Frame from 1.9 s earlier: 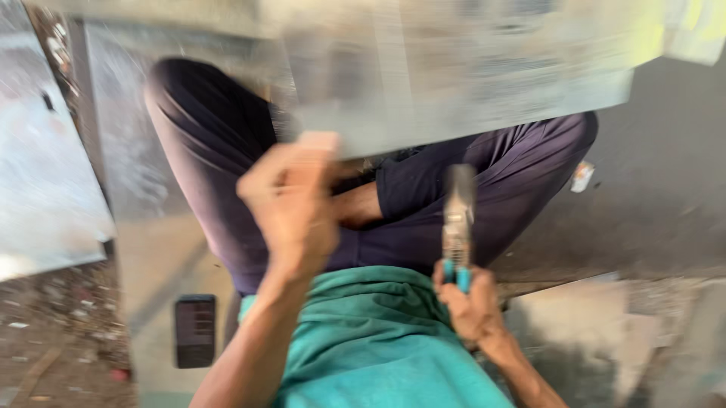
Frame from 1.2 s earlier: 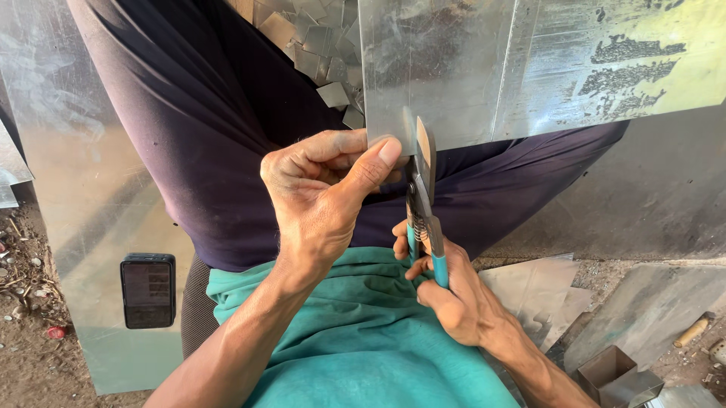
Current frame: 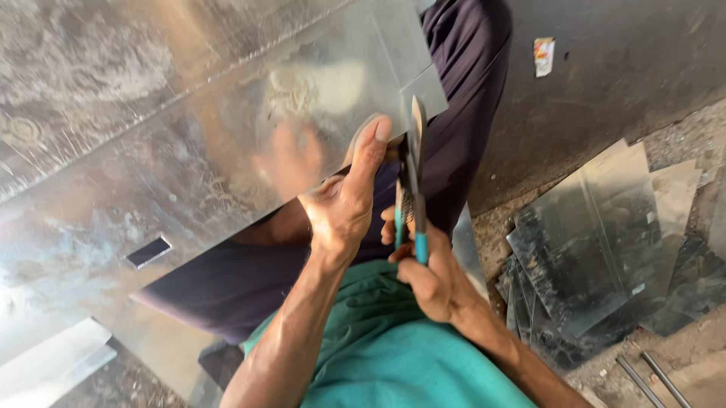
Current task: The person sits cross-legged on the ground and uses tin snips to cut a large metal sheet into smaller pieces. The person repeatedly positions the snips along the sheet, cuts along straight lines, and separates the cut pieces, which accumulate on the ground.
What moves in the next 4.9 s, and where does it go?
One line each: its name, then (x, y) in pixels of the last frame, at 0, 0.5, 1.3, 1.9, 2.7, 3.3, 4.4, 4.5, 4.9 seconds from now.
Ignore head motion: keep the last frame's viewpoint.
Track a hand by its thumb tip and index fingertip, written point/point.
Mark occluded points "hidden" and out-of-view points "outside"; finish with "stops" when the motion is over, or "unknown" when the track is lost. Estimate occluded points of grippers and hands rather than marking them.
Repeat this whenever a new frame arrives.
tin snips with teal handles: (413, 193) (411, 187) (481, 189) (310, 225) (319, 214) (386, 192) (411, 174) (401, 177) (322, 227)
large shiny metal sheet: (210, 113) (197, 121) (125, 131) (174, 102) (183, 92) (170, 153) (49, 207) (43, 219) (182, 119)
left hand: (374, 147)/(367, 118) (368, 130)/(350, 113) outside (180, 208)/(187, 194) (91, 110)/(149, 158) (329, 143)/(319, 129) (183, 206)/(180, 194) (105, 242)/(112, 226) (192, 221)/(198, 209)
right hand: (403, 268)/(382, 214) (404, 224)/(405, 230) (460, 241)/(449, 235) (333, 307)/(306, 266) (344, 273)/(334, 261) (389, 266)/(363, 223) (424, 222)/(426, 223) (417, 238)/(414, 237) (356, 301)/(324, 263)

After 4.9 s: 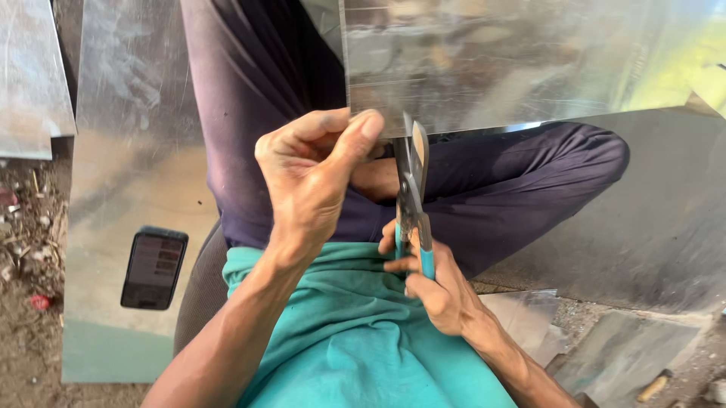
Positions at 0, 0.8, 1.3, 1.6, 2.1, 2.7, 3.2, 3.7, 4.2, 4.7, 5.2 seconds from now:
tin snips with teal handles: (413, 206) (415, 194) (467, 209) (480, 194) (478, 187) (466, 191) (441, 177) (429, 188) (423, 202) (418, 184) (419, 185)
large shiny metal sheet: (533, 57) (533, 51) (357, 27) (366, 30) (365, 48) outside outside outside stops
large shiny metal sheet: hidden hidden hidden hidden hidden outside outside outside outside (537, 52) (540, 66)
left hand: (364, 128)/(361, 119) (390, 3)/(358, 61) (477, 130)/(472, 119) (491, 131)/(474, 120) (494, 141)/(486, 125) (457, 133)/(437, 98) outside outside (390, 40)/(383, 10) (387, 111)/(387, 100) outside/(387, 34)
right hand: (414, 286)/(386, 238) (412, 252)/(407, 253) (446, 273)/(432, 227) (465, 264)/(451, 219) (455, 242)/(446, 232) (442, 247)/(430, 240) (430, 236)/(418, 229) (418, 244)/(411, 238) (428, 278)/(405, 239) (417, 260)/(393, 217) (417, 248)/(412, 250)

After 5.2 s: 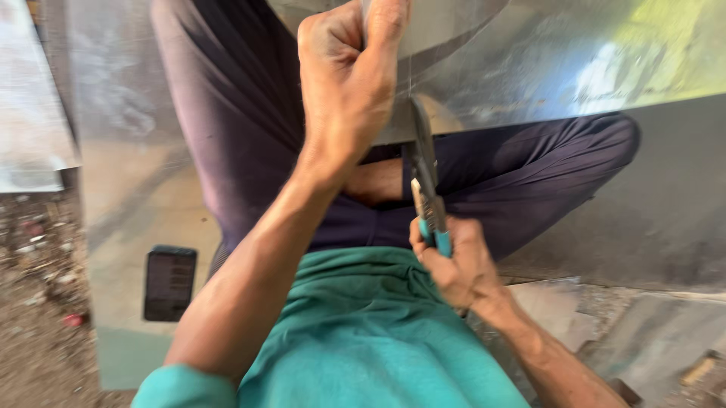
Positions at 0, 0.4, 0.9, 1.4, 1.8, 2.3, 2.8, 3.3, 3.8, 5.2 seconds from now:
tin snips with teal handles: (425, 187) (476, 208) (468, 208) (476, 198) (489, 212) (419, 197) (411, 181) (412, 178) (472, 196) (489, 184)
large shiny metal sheet: (544, 57) (309, 24) (343, 46) (303, 35) (378, 33) (530, 39) (523, 49) (527, 55) (343, 37) outside
left hand: outside/(368, 50) (465, 135)/(454, 121) (496, 149)/(492, 142) (491, 116)/(466, 110) (199, 43)/(265, 10) (359, 122)/(361, 115) (370, 118)/(369, 122) outside/(361, 40) (494, 120)/(479, 107) (73, 21)/outside
right hand: (427, 252)/(422, 253) (453, 281)/(430, 232) (455, 277)/(439, 244) (479, 251)/(476, 245) (472, 255)/(466, 255) (429, 278)/(400, 236) (413, 258)/(389, 217) (416, 241)/(413, 244) (447, 265)/(432, 220) (468, 242)/(456, 243)

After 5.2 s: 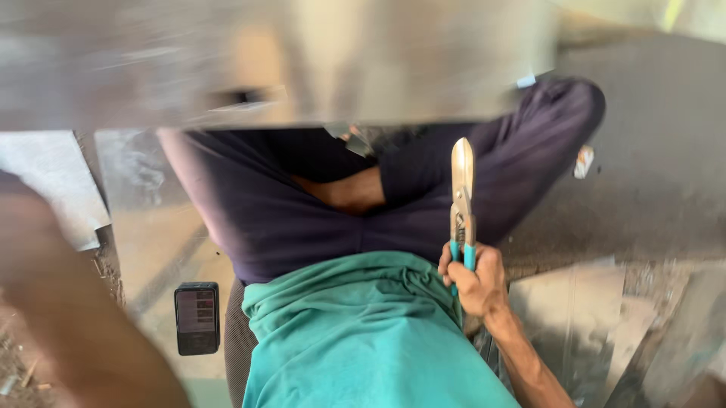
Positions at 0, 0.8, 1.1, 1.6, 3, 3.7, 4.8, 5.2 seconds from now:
tin snips with teal handles: (462, 210) (370, 202) (384, 201) (440, 211) (451, 217) (393, 230) (440, 222) (442, 200)
large shiny metal sheet: (272, 59) (401, 64) (416, 69) (271, 86) (305, 102) (435, 82) (312, 95) (296, 106)
left hand: (84, 128)/(93, 115) (287, 142)/(294, 130) (298, 135)/(299, 132) (358, 143)/(350, 172) (338, 149)/(331, 143) (331, 153)/(327, 146) (353, 122)/(357, 151) (436, 150)/(416, 128)
right hand: (452, 268)/(441, 270) (379, 272)/(356, 238) (388, 255)/(384, 256) (433, 272)/(410, 237) (458, 266)/(454, 265) (401, 294)/(375, 251) (442, 278)/(420, 245) (429, 262)/(417, 221)

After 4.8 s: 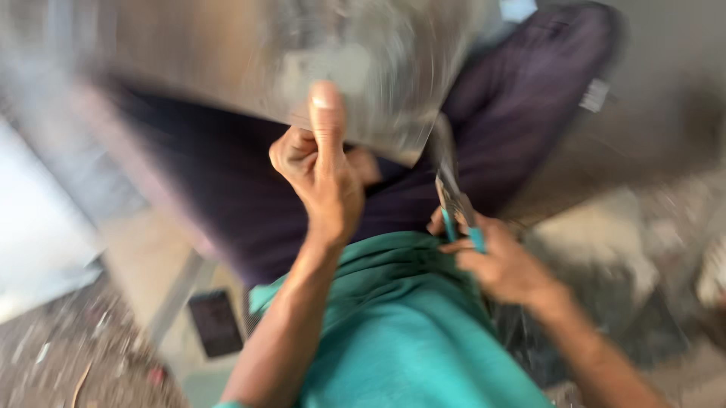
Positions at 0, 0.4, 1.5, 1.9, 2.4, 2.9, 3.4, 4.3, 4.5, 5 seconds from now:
tin snips with teal handles: (453, 195) (454, 169) (477, 159) (406, 180) (409, 193) (403, 214) (395, 190) (458, 191) (450, 185) (450, 179)
large shiny metal sheet: (272, 57) (272, 72) (217, 24) outside outside stops
large shiny metal sheet: hidden hidden hidden outside outside outside (486, 10) (238, 72) (251, 82) (249, 92)
left hand: (330, 94)/(341, 129) (443, 112)/(414, 83) (328, 121)/(320, 108) outside unknown
right hand: (460, 261)/(431, 222) (443, 246)/(425, 198) (463, 234)/(447, 227) (419, 240)/(405, 236) (423, 252)/(411, 244) (430, 291)/(391, 250) (413, 270)/(383, 231) (441, 270)/(418, 219) (436, 261)/(417, 211) (432, 243)/(421, 230)

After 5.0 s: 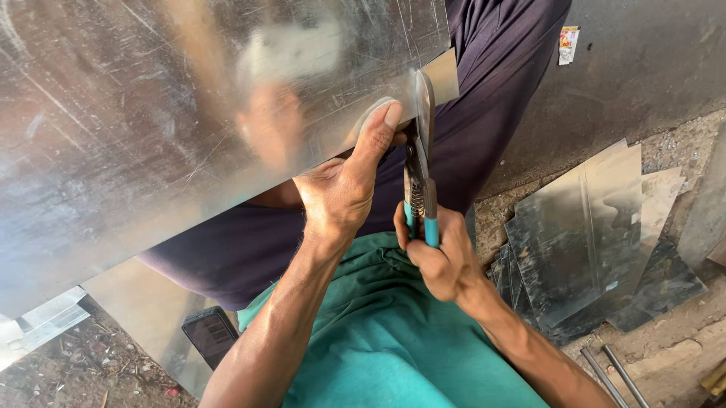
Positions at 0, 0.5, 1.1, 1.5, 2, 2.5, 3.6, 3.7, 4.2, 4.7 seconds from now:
tin snips with teal handles: (421, 170) (461, 179) (345, 202) (328, 191) (345, 181) (428, 181) (434, 147) (430, 163) (371, 193) (320, 191)
large shiny metal sheet: (204, 113) (174, 78) outside outside (393, 2) (211, 86) (164, 54) (152, 65) outside outside
left hand: (388, 121)/(381, 107) (382, 121)/(355, 102) (215, 168)/(216, 155) (207, 171)/(214, 164) (115, 73)/(165, 125) (384, 113)/(376, 99) (305, 131)/(301, 108) (158, 159)/(149, 140) (187, 143)/(213, 144) (209, 169)/(209, 155)
right hand: (410, 240)/(399, 228) (446, 222)/(443, 217) (374, 287)/(340, 249) (362, 274)/(332, 239) (376, 247)/(374, 245) (417, 261)/(396, 215) (438, 213)/(436, 212) (441, 219)/(439, 218) (401, 273)/(372, 244) (347, 270)/(315, 230)

